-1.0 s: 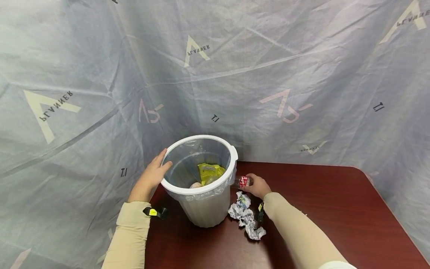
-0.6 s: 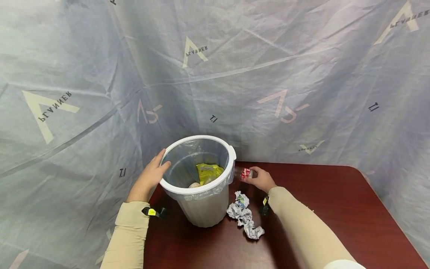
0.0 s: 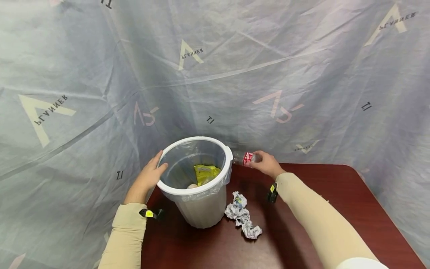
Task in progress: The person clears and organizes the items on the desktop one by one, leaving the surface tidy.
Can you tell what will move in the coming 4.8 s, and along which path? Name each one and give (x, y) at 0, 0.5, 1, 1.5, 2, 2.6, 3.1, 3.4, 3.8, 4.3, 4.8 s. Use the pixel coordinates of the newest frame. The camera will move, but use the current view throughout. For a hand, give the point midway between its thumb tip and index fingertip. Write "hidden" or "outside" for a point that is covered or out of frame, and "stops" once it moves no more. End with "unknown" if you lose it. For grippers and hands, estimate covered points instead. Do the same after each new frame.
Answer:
clear plastic bottle with red label: (245, 158) (244, 142) (228, 134) (214, 136) (186, 185) stops
right hand: (251, 159) (251, 141) (235, 132) (220, 133) (222, 131) (240, 138) (247, 159) (247, 173) (243, 190) (239, 197) (241, 197)

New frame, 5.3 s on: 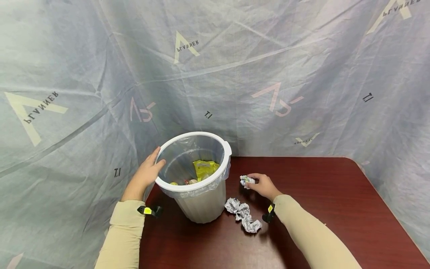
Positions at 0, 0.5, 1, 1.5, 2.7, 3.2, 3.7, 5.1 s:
crumpled paper ball with colored print: (247, 182) (252, 166) (253, 151) (247, 137) (209, 144) (210, 168) stops
right hand: (247, 181) (252, 165) (252, 150) (247, 136) (209, 143) (211, 142) (226, 137) (240, 180)

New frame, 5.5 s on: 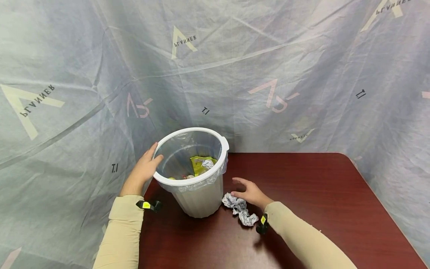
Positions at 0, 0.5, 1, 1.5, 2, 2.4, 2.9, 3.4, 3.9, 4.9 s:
crumpled white paper ball: (239, 205) (239, 205) (239, 206) (240, 204) (248, 194) (250, 174) (248, 152) (236, 135) (216, 135) hidden
right hand: (232, 186) (235, 193) (241, 204) (243, 203) (252, 191) (254, 171) (252, 149) (241, 132) (220, 132) (239, 145)

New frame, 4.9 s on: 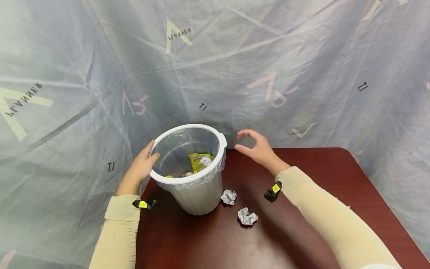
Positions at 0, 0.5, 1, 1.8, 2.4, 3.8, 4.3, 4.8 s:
crumpled white paper ball: (247, 217) (247, 217) (247, 217) (248, 211) (253, 190) (249, 154) (243, 137) (224, 132)
right hand: (237, 142) (243, 181) (246, 209) (248, 211) (253, 192) (250, 156) (244, 139) (224, 134)

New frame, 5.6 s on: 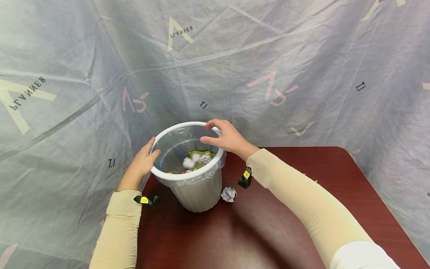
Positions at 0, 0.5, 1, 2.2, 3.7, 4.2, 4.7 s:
crumpled white paper ball: (228, 194) (228, 194) (228, 194) (228, 194) (251, 160) (255, 126) (232, 119)
gray trash can with white rim: (191, 168) (191, 168) (191, 168) (191, 168) (198, 168) (207, 168) (218, 168)
right hand: (204, 134) (216, 129) (240, 130) (227, 190) (248, 161) (252, 125) (229, 119)

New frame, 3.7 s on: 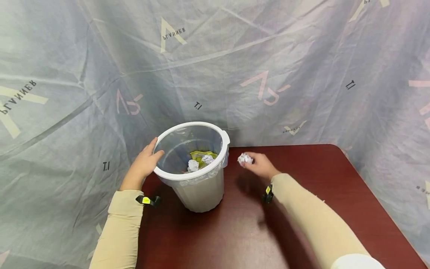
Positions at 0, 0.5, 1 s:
crumpled white paper ball: (245, 159) (249, 125) (225, 119)
gray trash can with white rim: (193, 168) (203, 168) (214, 168)
left hand: (159, 144) (169, 142) (180, 141)
right hand: (243, 160) (246, 125) (222, 119)

